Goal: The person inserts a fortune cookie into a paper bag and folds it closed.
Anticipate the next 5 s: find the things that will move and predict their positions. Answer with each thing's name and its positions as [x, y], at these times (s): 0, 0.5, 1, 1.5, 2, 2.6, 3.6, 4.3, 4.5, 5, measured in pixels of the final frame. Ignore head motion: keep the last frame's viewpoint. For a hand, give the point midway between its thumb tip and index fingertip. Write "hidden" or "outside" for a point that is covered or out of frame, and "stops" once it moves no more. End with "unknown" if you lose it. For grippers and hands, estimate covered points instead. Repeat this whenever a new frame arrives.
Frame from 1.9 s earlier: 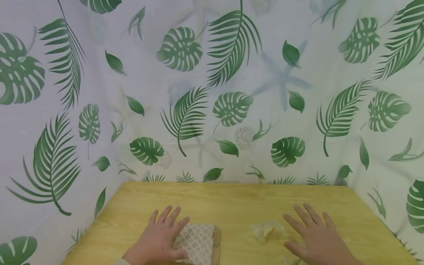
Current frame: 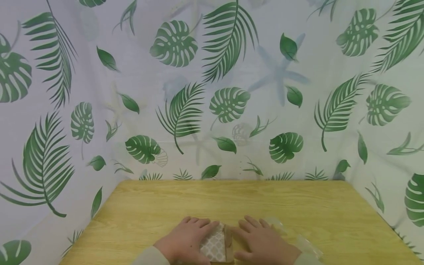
patterned brown paper bag: [209, 243] [213, 243] [214, 248] [215, 248] [213, 247] [215, 245] [218, 246] stops
right hand: [237, 231] [233, 230] [235, 232] [236, 236] [236, 236] [236, 229] [237, 227] [239, 219] stops

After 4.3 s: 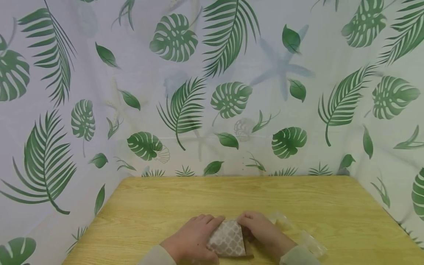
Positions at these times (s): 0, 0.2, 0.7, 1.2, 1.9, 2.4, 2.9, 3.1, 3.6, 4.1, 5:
fortune cookie in clear wrapper: [280, 222] [280, 222] [280, 222] [280, 222] [280, 222] [280, 222] [268, 225] [267, 228] [267, 230] [268, 227] [257, 226]
right hand: [242, 215] [240, 213] [241, 214] [243, 212] [249, 242] [279, 213] [266, 223] [264, 222] [266, 224] [272, 224] [261, 221]

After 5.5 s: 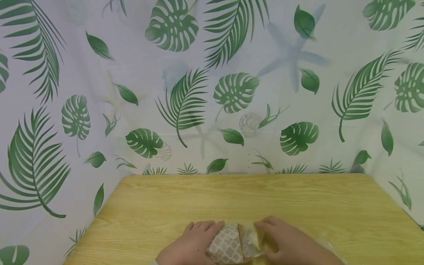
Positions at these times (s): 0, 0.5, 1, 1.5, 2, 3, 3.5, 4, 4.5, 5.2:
fortune cookie in clear wrapper: [327, 246] [327, 246] [327, 246] [327, 246] [327, 246] [327, 246] [327, 246] [327, 246] [308, 253] [286, 248]
right hand: [261, 232] [255, 237] [256, 233] [262, 237] [257, 243] [278, 232] [290, 231] [303, 239] [299, 233] [279, 224]

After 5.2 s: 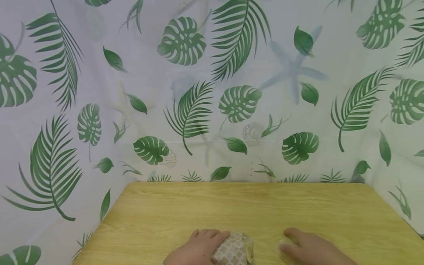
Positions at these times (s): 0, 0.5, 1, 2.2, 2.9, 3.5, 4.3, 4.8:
fortune cookie in clear wrapper: [289, 249] [285, 248] [289, 250] [286, 250] [288, 253] [284, 249] [279, 248] [270, 248]
right hand: [282, 232] [286, 233] [288, 240] [288, 243] [287, 245] [286, 242] [277, 241] [271, 242]

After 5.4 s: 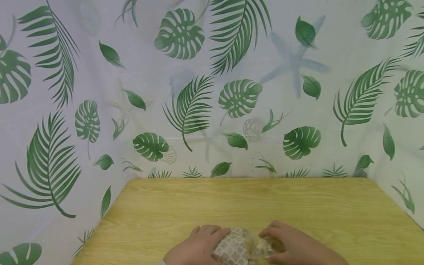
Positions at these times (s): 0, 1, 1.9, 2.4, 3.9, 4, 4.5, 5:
fortune cookie in clear wrapper: [260, 246] [257, 248] [254, 244] [251, 244] [251, 246] [250, 246] [248, 243] hidden
right hand: [264, 237] [259, 240] [253, 231] [249, 233] [255, 236] [254, 235] [250, 231] [242, 229]

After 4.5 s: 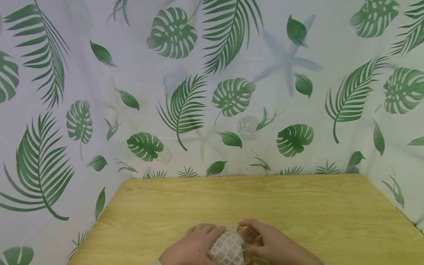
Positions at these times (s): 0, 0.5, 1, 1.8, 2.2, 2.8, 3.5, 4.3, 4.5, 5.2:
patterned brown paper bag: [224, 247] [224, 246] [224, 244] [223, 227] [225, 220] [229, 221] [235, 225] [227, 216] [230, 218] [232, 222]
left hand: [232, 237] [233, 237] [231, 234] [229, 211] [228, 206] [230, 208] [227, 202] [217, 204] [220, 205] [222, 209]
right hand: [246, 229] [237, 227] [239, 220] [249, 200] [240, 223] [236, 223] [250, 210] [244, 209] [246, 210] [249, 210]

